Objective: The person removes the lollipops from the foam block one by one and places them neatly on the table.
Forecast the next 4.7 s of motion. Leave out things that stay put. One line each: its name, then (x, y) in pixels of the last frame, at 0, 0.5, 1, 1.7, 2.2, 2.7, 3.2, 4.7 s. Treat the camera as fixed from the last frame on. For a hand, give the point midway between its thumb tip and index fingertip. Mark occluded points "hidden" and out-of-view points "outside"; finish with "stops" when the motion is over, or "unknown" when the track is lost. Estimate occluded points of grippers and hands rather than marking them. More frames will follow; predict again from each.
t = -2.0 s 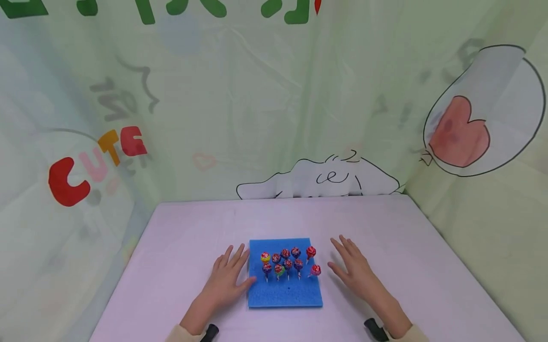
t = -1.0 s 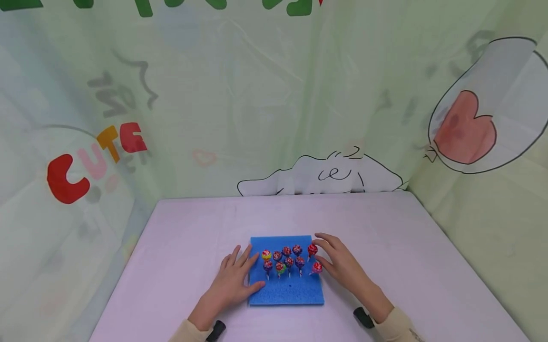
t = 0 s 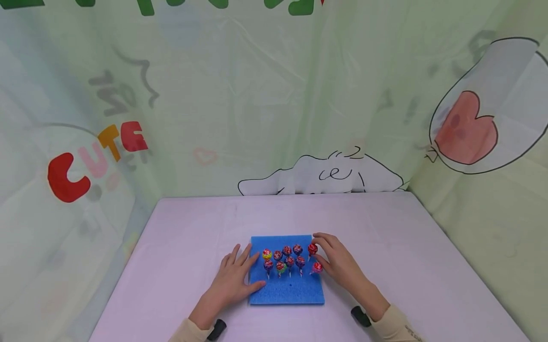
red lollipop: (313, 250) (313, 246) (315, 244) (323, 248) (327, 259) stops
right hand: (325, 250) (326, 246) (328, 243) (336, 248) (339, 259) (339, 261) (339, 262) (335, 254)

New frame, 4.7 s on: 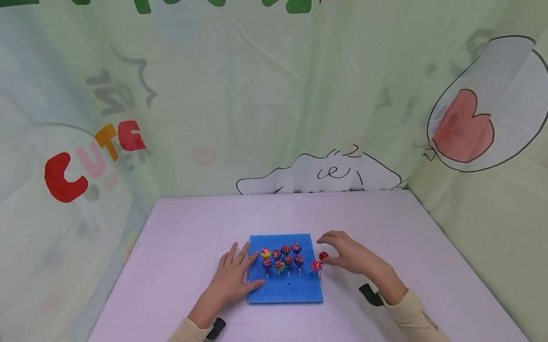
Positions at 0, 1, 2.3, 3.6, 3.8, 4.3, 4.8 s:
pink lollipop: (316, 266) (316, 266) (321, 257) (334, 259) (335, 259) (338, 258) (336, 262)
right hand: (334, 253) (328, 265) (332, 259) (346, 259) (348, 259) (351, 258) (346, 261)

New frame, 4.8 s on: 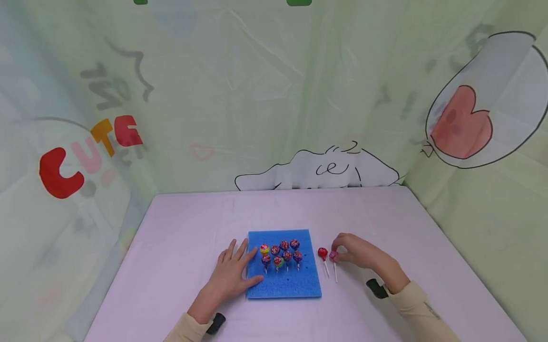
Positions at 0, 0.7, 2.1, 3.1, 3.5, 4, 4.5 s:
right hand: (344, 257) (344, 254) (333, 249) (315, 244) (309, 245) stops

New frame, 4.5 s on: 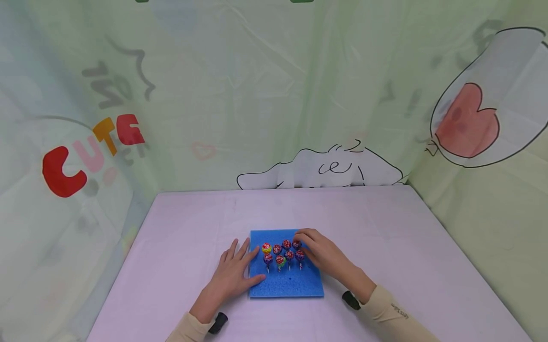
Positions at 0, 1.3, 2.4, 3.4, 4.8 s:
purple lollipop: (297, 244) (299, 242) (307, 243) (314, 251) (333, 251)
right hand: (310, 245) (311, 243) (319, 242) (326, 248) (344, 247)

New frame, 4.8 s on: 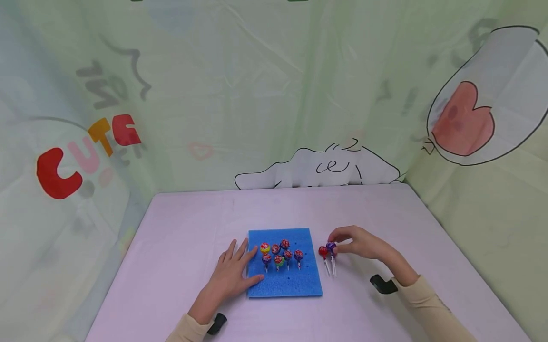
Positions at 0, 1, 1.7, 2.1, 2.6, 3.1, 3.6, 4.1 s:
purple lollipop: (331, 250) (345, 252) stops
right hand: (342, 246) (355, 250) (353, 252) (353, 252) (353, 250) (351, 248) (346, 247) (335, 246)

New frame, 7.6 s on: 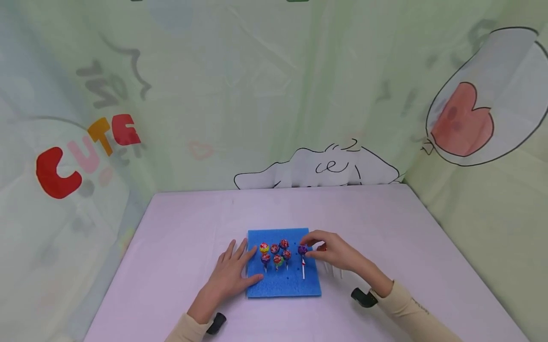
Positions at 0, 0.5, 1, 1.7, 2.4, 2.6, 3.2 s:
purple lollipop: (303, 252) (308, 252) (313, 252) (323, 253) (332, 253) (334, 253) (341, 252)
right hand: (315, 250) (320, 251) (325, 249) (336, 251) (345, 251) (347, 250) (353, 249)

